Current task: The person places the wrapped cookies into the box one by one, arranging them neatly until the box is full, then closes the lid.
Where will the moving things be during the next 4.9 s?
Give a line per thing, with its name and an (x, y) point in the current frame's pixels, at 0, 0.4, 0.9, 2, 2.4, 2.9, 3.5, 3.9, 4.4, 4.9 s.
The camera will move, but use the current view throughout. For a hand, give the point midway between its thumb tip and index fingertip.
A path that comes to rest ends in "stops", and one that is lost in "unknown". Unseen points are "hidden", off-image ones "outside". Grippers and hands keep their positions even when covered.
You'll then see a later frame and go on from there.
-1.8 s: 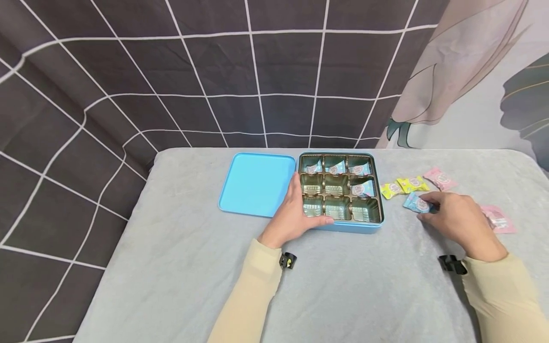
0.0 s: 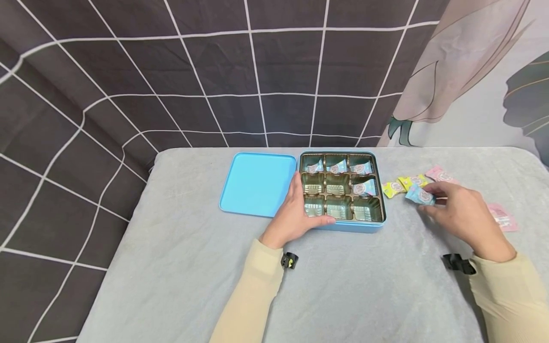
blue wrapped cookie: (420, 195) (417, 191) (413, 189) (399, 185) (393, 184) (382, 183) (372, 182) (365, 182) (357, 182) (350, 182)
right hand: (428, 200) (423, 196) (422, 194) (408, 187) (401, 187) (390, 185) (379, 184) (372, 184) (363, 183) (356, 184)

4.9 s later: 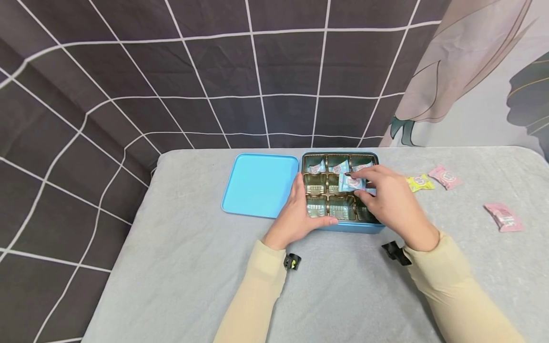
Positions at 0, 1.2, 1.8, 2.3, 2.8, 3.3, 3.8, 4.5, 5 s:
blue wrapped cookie: (353, 183) (343, 183) (341, 186) (338, 188) stops
right hand: (358, 184) (350, 183) (346, 185) (344, 187) stops

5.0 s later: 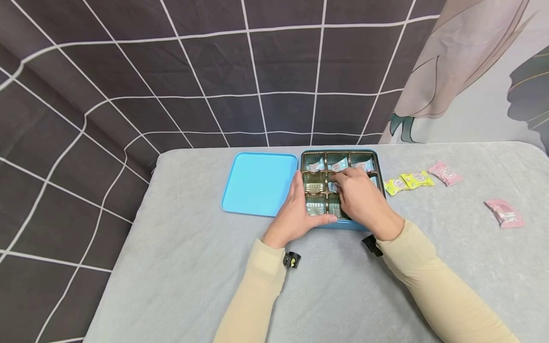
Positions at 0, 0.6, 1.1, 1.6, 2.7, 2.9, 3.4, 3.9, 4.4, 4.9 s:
right hand: (339, 183) (347, 185) (355, 186) (369, 185) (398, 181) (399, 182) (395, 185) (394, 185) (394, 188) (398, 195)

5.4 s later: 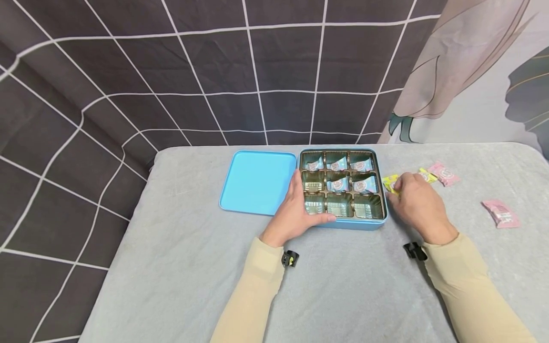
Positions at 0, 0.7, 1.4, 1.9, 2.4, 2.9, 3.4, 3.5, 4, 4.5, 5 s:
yellow wrapped cookie: (392, 184) (394, 188) (396, 184) (399, 180) (403, 177) (398, 174) (395, 173) (393, 174) (382, 175) (372, 174) (359, 176)
right hand: (398, 194) (404, 192) (408, 188) (410, 184) (414, 181) (410, 177) (407, 177) (405, 177) (394, 177) (384, 177) (370, 179)

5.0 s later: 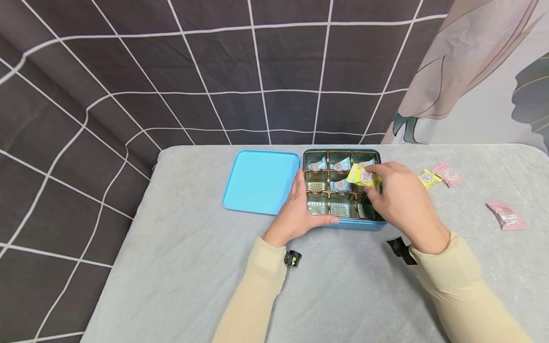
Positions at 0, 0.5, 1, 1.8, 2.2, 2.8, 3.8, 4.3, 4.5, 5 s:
yellow wrapped cookie: (363, 176) (350, 177) (337, 178) (321, 182) (317, 185) (317, 185) (311, 186) stops
right hand: (373, 179) (362, 178) (348, 179) (331, 183) (327, 185) (331, 185) (321, 181) (317, 184) (319, 185) (322, 186)

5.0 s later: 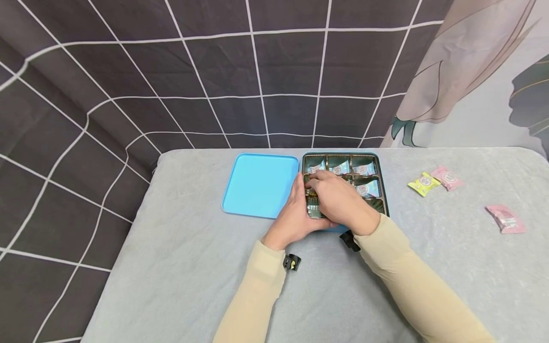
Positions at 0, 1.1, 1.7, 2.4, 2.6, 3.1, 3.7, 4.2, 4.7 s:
right hand: (321, 189) (330, 186) (350, 185) (370, 177) (381, 171) (402, 158) (410, 166) (418, 169) (425, 177)

